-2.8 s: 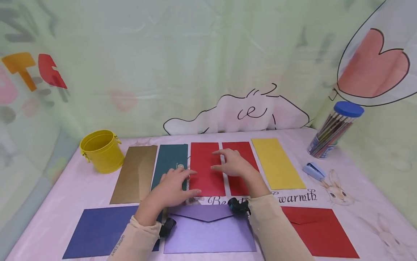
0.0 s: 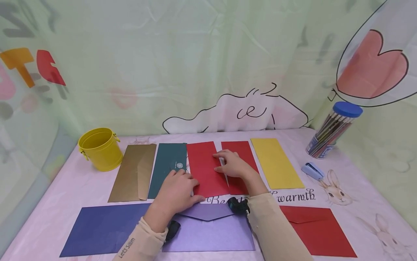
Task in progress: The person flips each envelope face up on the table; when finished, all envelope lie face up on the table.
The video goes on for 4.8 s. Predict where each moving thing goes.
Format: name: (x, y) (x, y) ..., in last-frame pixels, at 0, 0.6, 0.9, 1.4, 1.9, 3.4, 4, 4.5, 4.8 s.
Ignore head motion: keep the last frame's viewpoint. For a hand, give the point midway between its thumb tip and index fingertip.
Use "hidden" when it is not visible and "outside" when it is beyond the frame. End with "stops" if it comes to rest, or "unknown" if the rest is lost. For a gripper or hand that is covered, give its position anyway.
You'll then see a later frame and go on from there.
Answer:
red envelope: (205, 168) (207, 157) (208, 155) (203, 157) (202, 166) (205, 170) stops
left hand: (210, 192) (209, 181) (207, 166) (207, 170) (205, 185) (210, 188) (227, 186) (244, 185) (248, 185)
right hand: (224, 162) (228, 150) (229, 146) (229, 145) (225, 151) (224, 158) (228, 149) (243, 156) (252, 161)

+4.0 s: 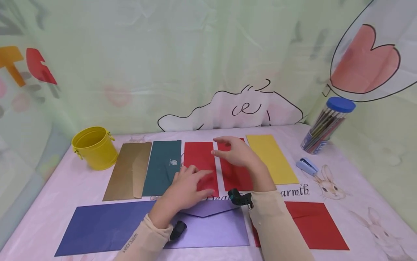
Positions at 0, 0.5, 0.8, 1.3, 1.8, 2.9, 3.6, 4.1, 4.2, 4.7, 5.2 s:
red envelope: (236, 165) (236, 165) (236, 165) (237, 165) (236, 167) (232, 152) (233, 164) stops
left hand: (221, 183) (238, 182) (243, 181) (243, 187) (242, 189) (243, 163) (240, 181) (240, 185) (240, 185) (241, 186) (249, 186)
right hand: (223, 146) (238, 153) (247, 158) (249, 164) (249, 162) (250, 145) (249, 155) (249, 157) (249, 157) (250, 158) (253, 154)

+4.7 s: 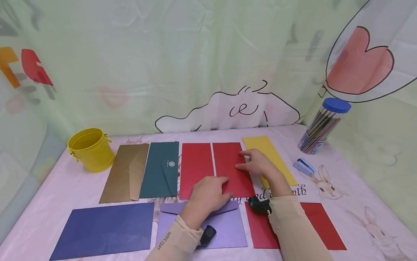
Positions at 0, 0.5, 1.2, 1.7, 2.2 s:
yellow envelope: (268, 160) (268, 160) (267, 163) (268, 165) (261, 144)
left hand: (239, 187) (247, 187) (275, 185) (276, 189) (282, 166)
right hand: (248, 159) (251, 155) (275, 158) (279, 160) (290, 137)

